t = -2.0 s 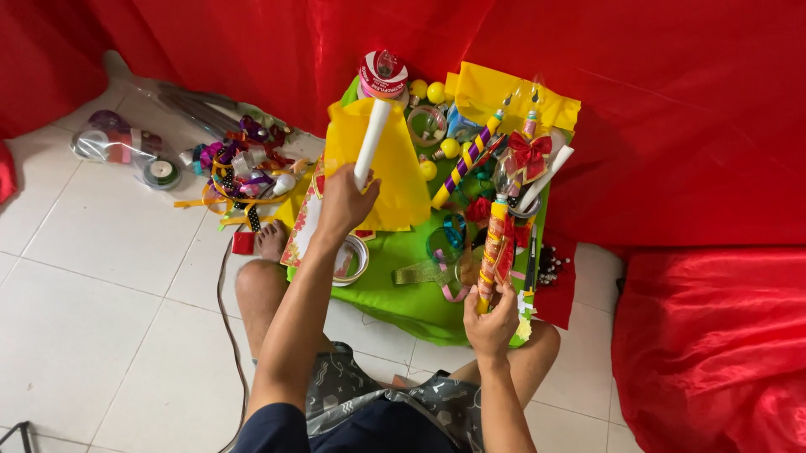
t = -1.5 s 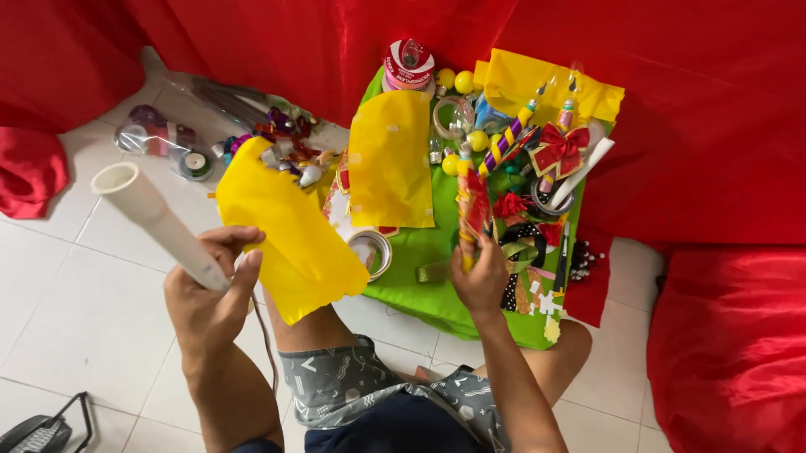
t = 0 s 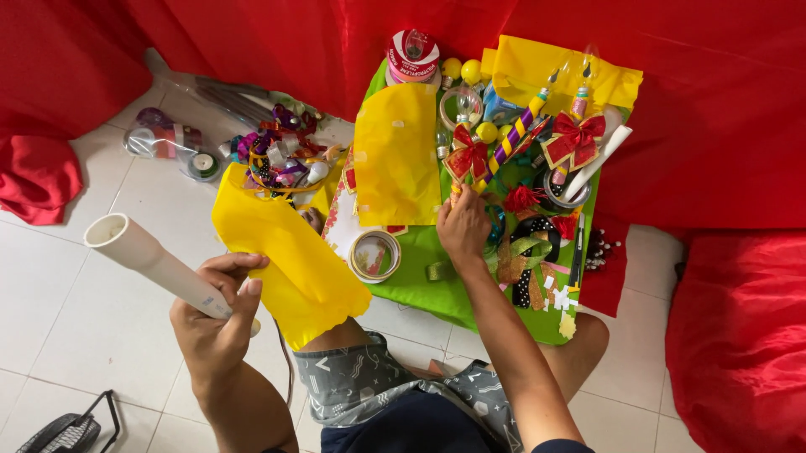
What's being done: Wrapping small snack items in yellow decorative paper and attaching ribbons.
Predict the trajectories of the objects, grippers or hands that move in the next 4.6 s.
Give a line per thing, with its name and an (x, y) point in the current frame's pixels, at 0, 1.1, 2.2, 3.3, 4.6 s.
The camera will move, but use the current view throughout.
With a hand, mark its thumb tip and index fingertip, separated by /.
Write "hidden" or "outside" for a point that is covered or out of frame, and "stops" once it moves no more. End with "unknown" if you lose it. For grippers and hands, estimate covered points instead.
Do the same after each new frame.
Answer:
white plastic tube: (170, 273) (192, 274) (280, 181) (328, 195) (398, 284)
yellow sheet with crinkled edges: (287, 258) (301, 267) (485, 141) (474, 142) (474, 142)
yellow sheet with tape pieces: (397, 155) (397, 155) (397, 155) (404, 227) (492, 302)
yellow decorated candle with red bow: (463, 157) (452, 159) (443, 220) stops
left hand: (259, 287)/(233, 301) (278, 294)/(250, 304) (331, 216)/(318, 223) (392, 250)/(355, 245) (420, 331)/(395, 329)
right hand: (452, 199)/(465, 185) (434, 197)/(452, 179) (519, 144)/(553, 126) (486, 280)/(454, 253) (572, 318)/(565, 281)

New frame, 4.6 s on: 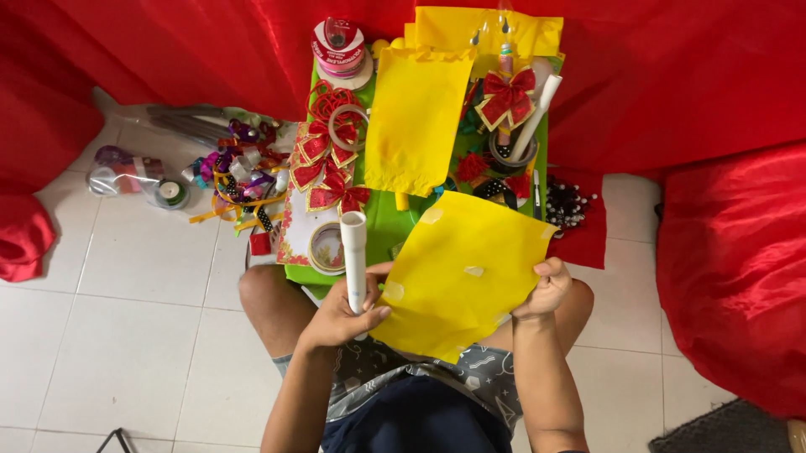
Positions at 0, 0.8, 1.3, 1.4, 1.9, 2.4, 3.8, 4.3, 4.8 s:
white plastic tube: (356, 271) (392, 314) (412, 338) (398, 325) (365, 267) (384, 254) (419, 227) (438, 227) (429, 339)
yellow sheet with tape pieces: (460, 274) (461, 254) (444, 262) (439, 261) (448, 250) (496, 275) (439, 285) (426, 285) (414, 314)
left hand: (385, 312)/(360, 314) (411, 316)/(406, 320) (424, 350)/(410, 341) (417, 336)/(425, 305) (379, 291)/(389, 282) (414, 304)/(406, 250) (397, 273)/(394, 255) (402, 252)/(413, 236) (370, 348)/(390, 330)
right hand: (545, 276)/(530, 241) (519, 265)/(504, 243) (499, 268)/(467, 221) (496, 267)/(465, 234) (512, 235)/(508, 221) (561, 284)/(544, 261) (556, 283)/(526, 269) (507, 291)/(506, 276) (504, 274)/(475, 270)

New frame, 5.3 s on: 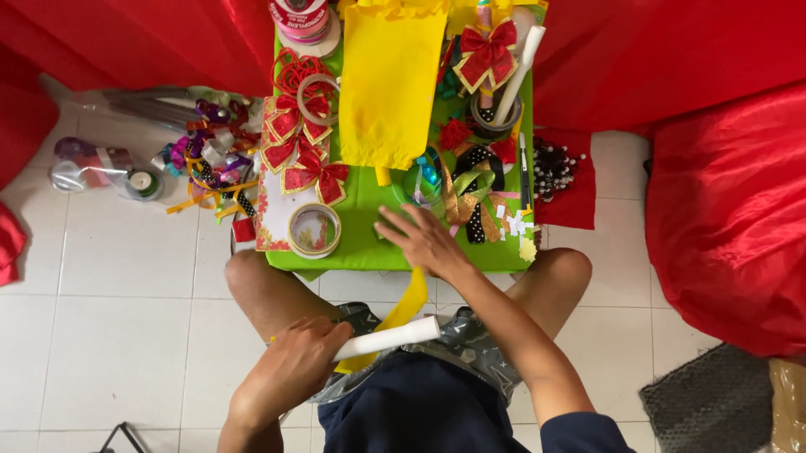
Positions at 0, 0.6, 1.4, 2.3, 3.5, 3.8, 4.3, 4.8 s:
white plastic tube: (382, 340) (381, 336) (383, 344) (362, 346) (400, 297) (391, 285) (385, 247) (379, 187)
yellow sheet with tape pieces: (397, 315) (350, 327) (359, 330) (342, 330) (407, 328) (389, 331) (414, 303) (404, 246)
wide roll of tape: (314, 230) (314, 230) (314, 230) (308, 233) (288, 229) stops
bunch of green, gold and pink ribbons: (463, 199) (464, 187) (484, 187) stops
shiny teal ribbon coil: (426, 175) (426, 175) (430, 150) (445, 141) stops
left hand: (333, 349)/(338, 345) (334, 352)/(341, 340) (335, 362)/(340, 347) (318, 365)/(322, 348) (376, 324)/(392, 306) (365, 319)/(392, 289) (363, 287)/(370, 279) (371, 229)/(363, 204)
right hand: (409, 237)/(378, 223) (467, 226)/(456, 208) (420, 190)/(407, 173) (321, 257)/(332, 245) (417, 199)/(411, 186) (430, 216)/(419, 206) (436, 272)/(423, 239) (463, 232)/(464, 213)

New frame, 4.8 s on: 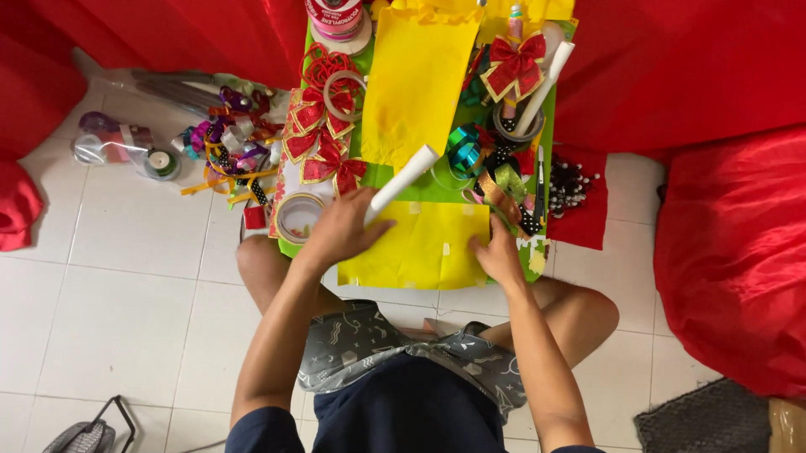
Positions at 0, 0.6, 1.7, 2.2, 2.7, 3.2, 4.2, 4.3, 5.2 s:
white plastic tube: (398, 185) (425, 238) (420, 227) (424, 226) (423, 225) (422, 226) (421, 223) stops
left hand: (386, 225)/(381, 200) (403, 240)/(407, 233) (418, 260)/(415, 243) (420, 255)/(421, 243) (414, 229)/(424, 225) (413, 231)/(421, 232) stops
right hand: (474, 238)/(478, 220) (487, 231)/(489, 200) (467, 240)/(473, 222) (465, 238)/(473, 221) (464, 239)/(472, 223) (466, 241)/(472, 226) (463, 246)/(484, 217) (463, 245)/(484, 216) (471, 235)/(471, 219)

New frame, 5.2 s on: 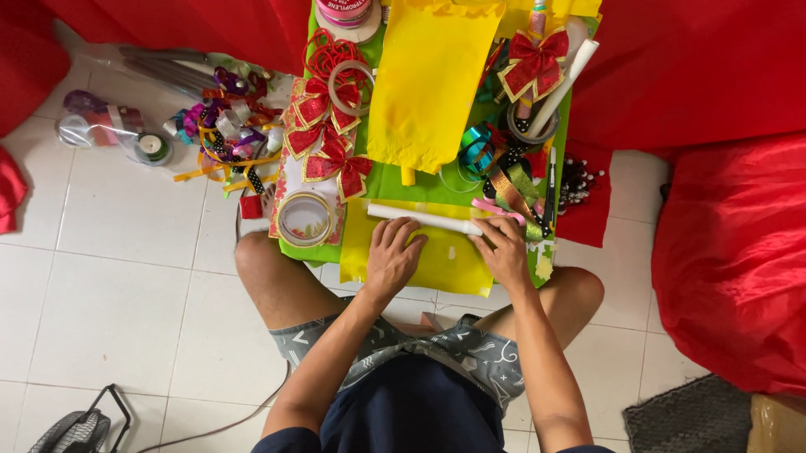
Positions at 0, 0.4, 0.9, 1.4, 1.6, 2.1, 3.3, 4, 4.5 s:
white plastic tube: (424, 219) (424, 212) (423, 212) (423, 211) (423, 211) (421, 208) (422, 208) (420, 203) (423, 200)
left hand: (421, 234)/(423, 241) (421, 236)/(422, 242) (420, 237)/(424, 242) (419, 234)/(426, 231) (418, 233)/(430, 219) (413, 232)/(419, 202) (414, 234)/(413, 202) (405, 241)/(412, 199) (405, 239)/(414, 194)
right hand: (472, 235)/(473, 218) (471, 227)/(473, 211) (471, 226)/(473, 210) (471, 226)/(472, 210) (468, 224)/(474, 202) (469, 220)/(485, 195) (470, 219)/(482, 195) (490, 232)/(479, 201) (481, 229)/(468, 194)

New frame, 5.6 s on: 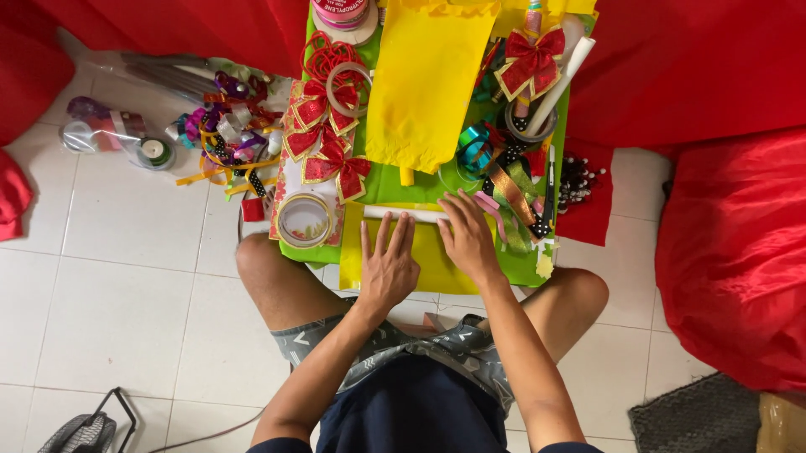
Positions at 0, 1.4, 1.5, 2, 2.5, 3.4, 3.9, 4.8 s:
white plastic tube: (419, 216) (424, 221) (423, 223) (424, 224) (423, 224) (422, 224) (427, 229) (428, 232)
left hand: (406, 258)/(413, 219) (414, 231)/(415, 201) (411, 231)/(417, 196) (408, 232)/(416, 215) (408, 233)/(414, 220) (417, 228)/(419, 217) (411, 226)/(417, 221) (426, 238)/(412, 229)
right hand: (440, 219)/(439, 201) (470, 230)/(454, 205) (469, 231)/(453, 207) (449, 238)/(446, 213) (437, 234)/(430, 220) (441, 227)/(422, 216) (493, 237)/(486, 221) (465, 232)/(463, 222)

